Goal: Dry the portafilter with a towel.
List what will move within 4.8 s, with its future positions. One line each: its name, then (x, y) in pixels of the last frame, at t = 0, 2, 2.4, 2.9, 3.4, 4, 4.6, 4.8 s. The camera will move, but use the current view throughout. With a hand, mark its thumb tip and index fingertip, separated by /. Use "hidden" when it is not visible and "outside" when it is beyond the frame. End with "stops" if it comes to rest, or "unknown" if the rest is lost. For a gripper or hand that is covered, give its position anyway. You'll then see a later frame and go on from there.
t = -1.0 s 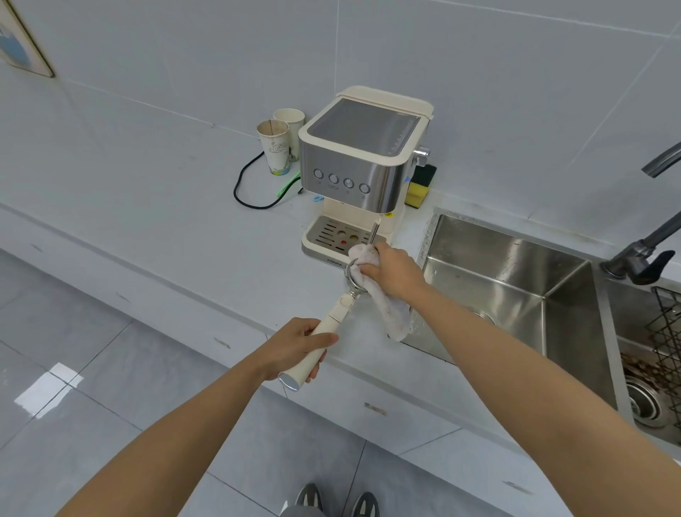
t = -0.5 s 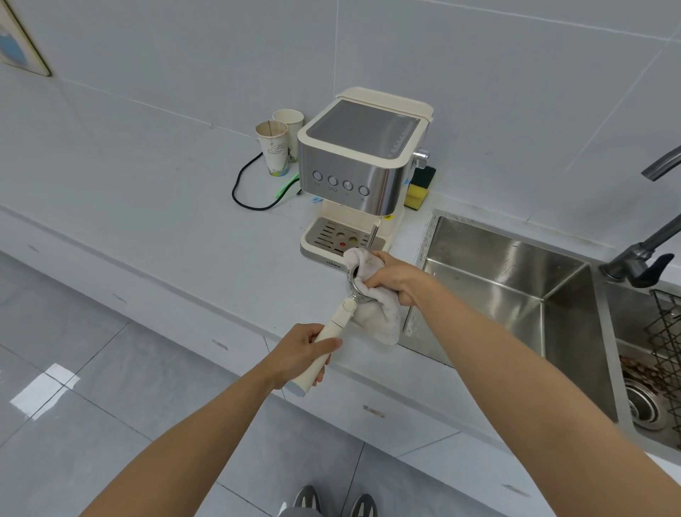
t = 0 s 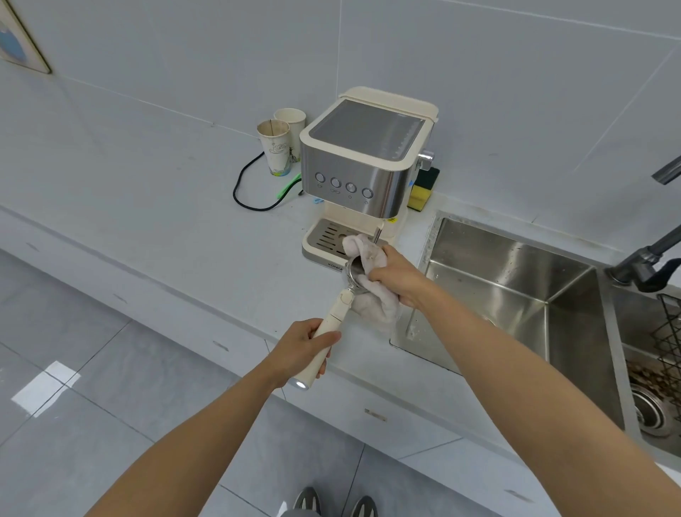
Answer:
portafilter with cream handle: (336, 318) (354, 286) (332, 279) (307, 288) (303, 283) (301, 294) (284, 305) (293, 304)
stained white towel: (372, 282) (334, 318) (319, 334) (322, 344) (339, 339) (368, 315) (346, 331) (351, 333)
left hand: (339, 333)/(333, 341) (306, 289)/(318, 278) (302, 278)/(321, 284) (321, 277)/(315, 294) (308, 267)/(311, 279) (312, 283)/(309, 292) (299, 296)/(296, 304) (306, 297)/(304, 304)
right hand: (364, 275)/(364, 259) (318, 310)/(311, 306) (307, 308)/(305, 307) (299, 316)/(290, 317) (317, 327)/(312, 317) (356, 306)/(362, 294) (350, 284)/(333, 312) (347, 323)/(365, 310)

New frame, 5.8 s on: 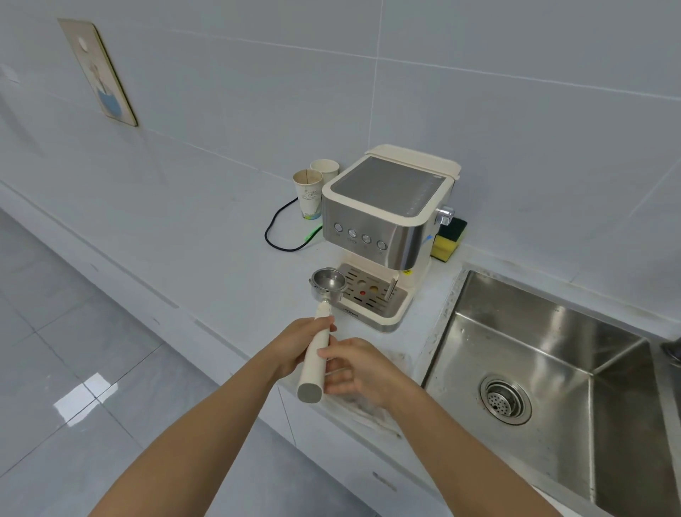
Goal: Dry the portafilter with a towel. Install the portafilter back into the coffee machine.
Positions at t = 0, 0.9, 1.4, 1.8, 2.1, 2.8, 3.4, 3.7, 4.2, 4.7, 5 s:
portafilter with cream handle: (320, 330) (310, 284) (327, 259) (327, 249) (326, 246) (326, 247) (328, 249) (334, 256) (327, 252) stops
left hand: (336, 318)/(339, 332) (307, 297)/(311, 289) (313, 265)/(321, 258) (324, 254)/(327, 249) (325, 250)/(330, 245) (324, 250)/(331, 245) (329, 252)/(331, 246) (335, 258)/(331, 252) (320, 254)/(331, 248) (321, 251)/(331, 245) (326, 254)/(325, 248)
right hand: (314, 351)/(320, 352) (326, 280)/(342, 267) (344, 271)/(359, 259) (353, 261)/(379, 251) (356, 258)/(376, 249) (350, 262)/(363, 253) (356, 262)/(365, 249) (360, 274)/(357, 275) (420, 189)/(436, 178) (402, 199)/(427, 181) (402, 199)/(428, 182)

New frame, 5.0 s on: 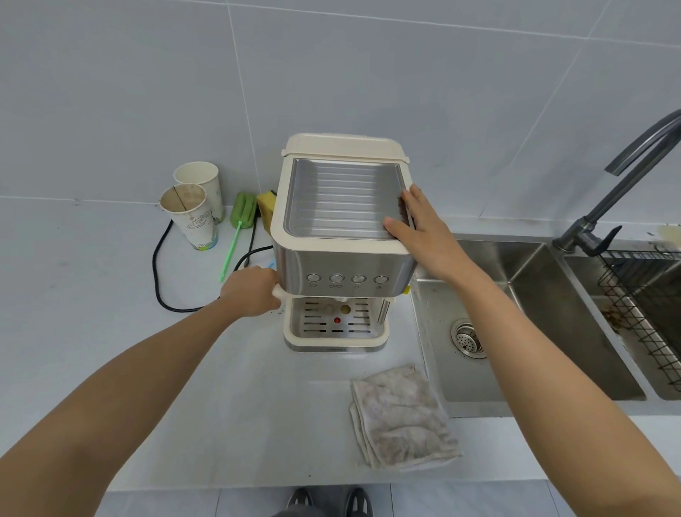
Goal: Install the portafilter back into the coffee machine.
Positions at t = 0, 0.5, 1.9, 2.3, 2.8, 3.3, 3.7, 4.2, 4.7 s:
portafilter with cream handle: (279, 292) (277, 286) (280, 297) (283, 303) (279, 306) stops
left hand: (275, 297)/(269, 289) (275, 291)/(272, 281) (279, 303)/(278, 292) (280, 312)/(281, 303) (285, 325)/(288, 305) (288, 323)/(286, 313) (290, 321)/(290, 312) (288, 323)/(288, 314) (288, 325)/(284, 315)

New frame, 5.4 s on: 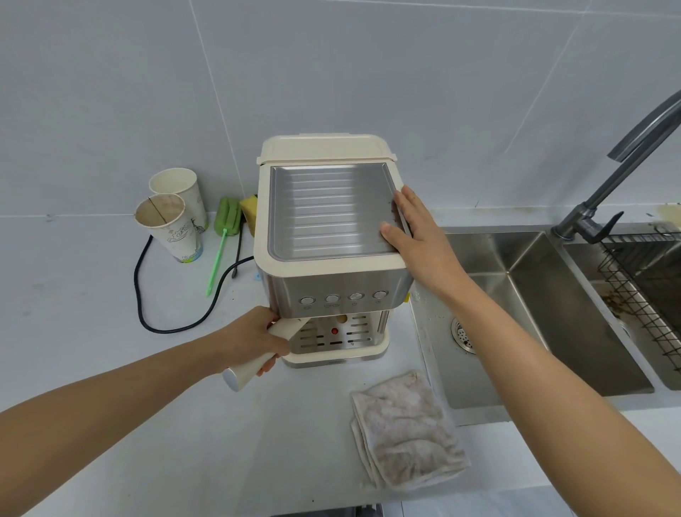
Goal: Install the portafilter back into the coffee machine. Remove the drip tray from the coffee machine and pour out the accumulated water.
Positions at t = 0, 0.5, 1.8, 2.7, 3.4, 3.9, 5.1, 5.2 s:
portafilter with cream handle: (278, 334) (273, 331) (311, 343) (336, 345) (334, 346) (324, 349) (323, 358) (323, 358)
left hand: (283, 350)/(280, 344) (279, 345)/(276, 338) (323, 359)/(325, 342) (347, 355)/(341, 336) (347, 354)/(340, 337) (336, 359)/(330, 339) (278, 328)/(261, 316) (283, 326)/(271, 319)
right hand: (380, 219)/(395, 182) (378, 221)/(393, 184) (379, 219)/(392, 183) (385, 218)/(396, 182) (384, 216)/(395, 181) (377, 219)/(389, 184) (389, 308)/(401, 288) (376, 312)/(389, 295)

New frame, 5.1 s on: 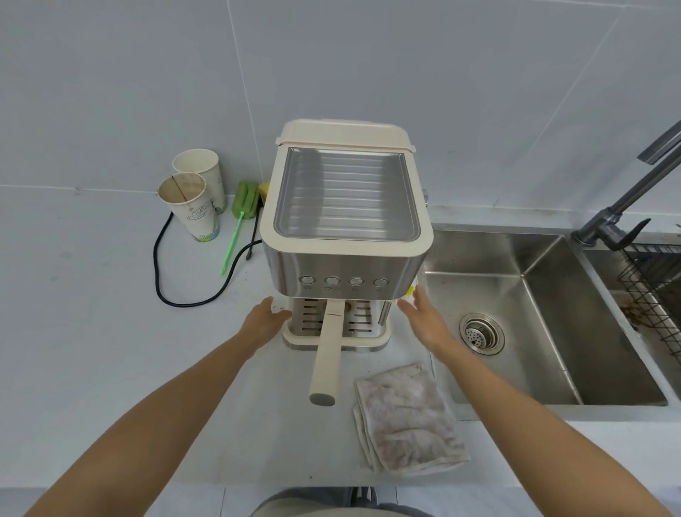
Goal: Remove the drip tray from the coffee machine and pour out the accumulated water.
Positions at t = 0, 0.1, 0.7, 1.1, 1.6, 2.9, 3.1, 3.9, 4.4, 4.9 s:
cream drip tray: (337, 324) (337, 324) (335, 325) (335, 326) (343, 342) (432, 430) (489, 432) (570, 437) (563, 434) (563, 434)
slotted metal drip grate: (343, 319) (343, 319) (341, 321) (342, 322) (345, 337) (434, 426) (491, 429) (574, 436) (571, 433) (566, 430)
left hand: (288, 310)/(272, 297) (293, 309)/(282, 302) (294, 313)/(302, 312) (289, 314)/(298, 313) (285, 335)/(292, 342) (364, 424)/(374, 427) (421, 427)/(435, 424) (516, 431)/(503, 418) (573, 446)/(556, 408) (573, 472)/(552, 415)
right hand: (399, 298)/(412, 280) (385, 301)/(399, 286) (376, 316)/(377, 315) (382, 321)/(384, 312) (388, 338)/(386, 334) (487, 421)/(471, 400) (542, 430)/(520, 405) (629, 448)/(607, 419) (589, 457)/(574, 412) (582, 475)/(563, 419)

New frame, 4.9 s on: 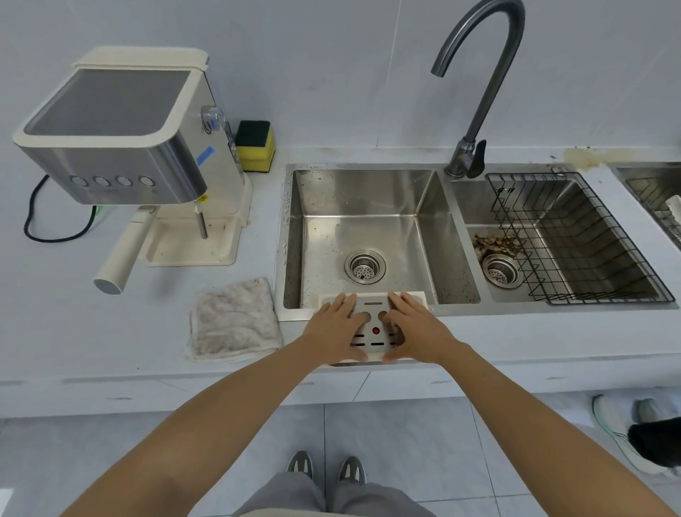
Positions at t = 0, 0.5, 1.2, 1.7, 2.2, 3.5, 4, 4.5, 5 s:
cream drip tray: (373, 326) (373, 326) (373, 326) (373, 326) (373, 326) (373, 326) (372, 326) (379, 305) (379, 240)
slotted metal drip grate: (373, 323) (332, 308) (253, 264) (266, 228) (265, 226) (264, 233) stops
left hand: (367, 353)/(367, 313) (326, 333)/(321, 298) (244, 288)/(240, 263) (282, 252)/(262, 238) (284, 237)/(258, 231) (339, 319)/(316, 279) (349, 369)/(329, 293) (355, 345)/(342, 281) (347, 231)/(331, 206)
right hand: (378, 356)/(379, 317) (338, 332)/(338, 296) (263, 285)/(266, 261) (289, 244)/(277, 223) (294, 243)/(278, 224) (378, 294)/(394, 257) (385, 357)/(410, 290) (397, 343)/(417, 272) (398, 274)/(405, 210)

